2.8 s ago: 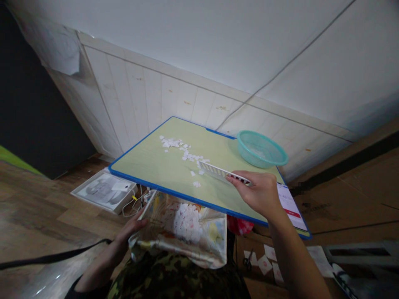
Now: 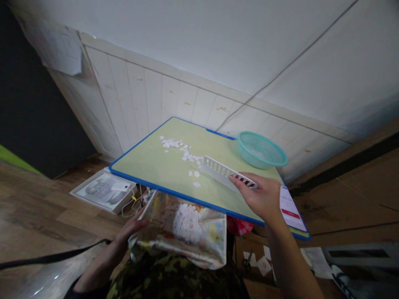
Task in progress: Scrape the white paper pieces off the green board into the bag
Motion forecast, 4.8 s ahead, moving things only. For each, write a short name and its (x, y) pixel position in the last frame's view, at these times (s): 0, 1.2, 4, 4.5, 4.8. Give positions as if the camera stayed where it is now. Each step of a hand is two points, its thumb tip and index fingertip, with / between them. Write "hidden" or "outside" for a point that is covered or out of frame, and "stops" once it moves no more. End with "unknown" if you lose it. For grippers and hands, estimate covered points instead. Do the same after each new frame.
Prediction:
white slotted plastic scraper: (226, 174) (216, 184) (232, 174) (231, 180) (225, 182)
right hand: (234, 179)/(232, 178) (225, 185)/(223, 183) (236, 172)/(238, 173) (238, 180)/(239, 180) (232, 183)/(231, 183)

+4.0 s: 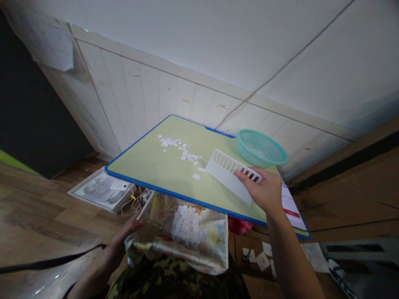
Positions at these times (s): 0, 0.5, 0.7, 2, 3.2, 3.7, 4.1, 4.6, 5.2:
white slotted plastic scraper: (232, 174) (232, 180) (225, 182) (222, 166) (224, 166) (225, 173) (221, 164) stops
right hand: (236, 173)/(238, 173) (238, 181)/(239, 181) (232, 184)/(232, 184) (230, 167)/(229, 166) (228, 164)/(229, 165) (230, 171)/(232, 172) (226, 165)/(225, 165) stops

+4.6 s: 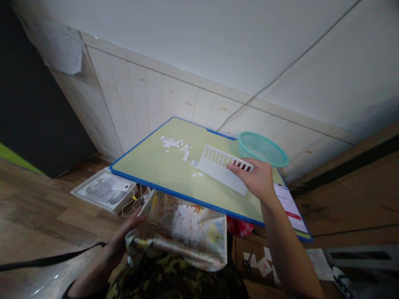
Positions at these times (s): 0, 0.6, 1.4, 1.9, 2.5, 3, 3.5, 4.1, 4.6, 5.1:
white slotted plastic scraper: (224, 169) (224, 167) (224, 169) (223, 175) (219, 177) (213, 190) (222, 169) (215, 174) (219, 165) (214, 182)
left hand: (145, 213)/(150, 210) (144, 213)/(150, 212) (144, 214)/(147, 217) (145, 214)/(150, 209) (143, 214)/(147, 216) (143, 213)/(149, 210) (143, 213)/(148, 211) (143, 212)/(145, 215) (142, 213)/(145, 216) (143, 213)/(149, 210)
right hand: (229, 165)/(231, 167) (229, 165)/(229, 166) (230, 170)/(229, 170) (229, 175)/(229, 174) (227, 184)/(224, 183) (223, 193)/(217, 193) (228, 176)/(227, 173) (222, 178)/(221, 175) (224, 169)/(223, 166) (221, 186)/(218, 184)

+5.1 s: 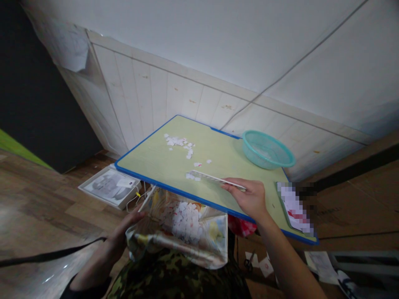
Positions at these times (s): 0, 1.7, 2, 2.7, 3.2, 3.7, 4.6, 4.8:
white slotted plastic scraper: (217, 181) (211, 158) (216, 157) (221, 160) (228, 172) (259, 177) (255, 170) (245, 181)
right hand: (224, 185)/(221, 183) (218, 163)/(217, 161) (222, 158)/(222, 158) (226, 158)/(226, 159) (235, 173)/(234, 172) (266, 182)/(267, 181) (261, 175)/(262, 173) (252, 190)/(250, 187)

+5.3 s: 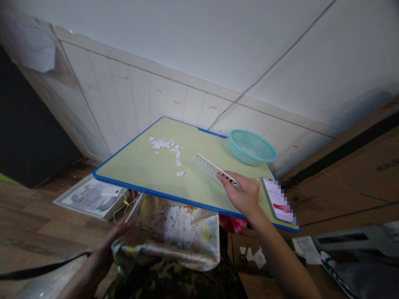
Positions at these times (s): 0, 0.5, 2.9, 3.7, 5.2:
white slotted plastic scraper: (216, 170) (206, 167) (219, 179) (209, 204) (212, 164)
patterned open bag: (170, 233) (173, 233) (174, 234) hidden (184, 236)
right hand: (222, 176)/(221, 175) (212, 171)/(210, 170) (227, 180)/(227, 179) (220, 203)/(215, 203) (216, 159)/(217, 159)

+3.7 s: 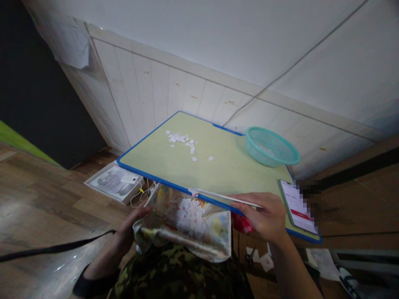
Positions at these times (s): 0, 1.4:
white slotted plastic scraper: (223, 200) (227, 160)
right hand: (235, 201)/(230, 200) (233, 155)/(233, 156)

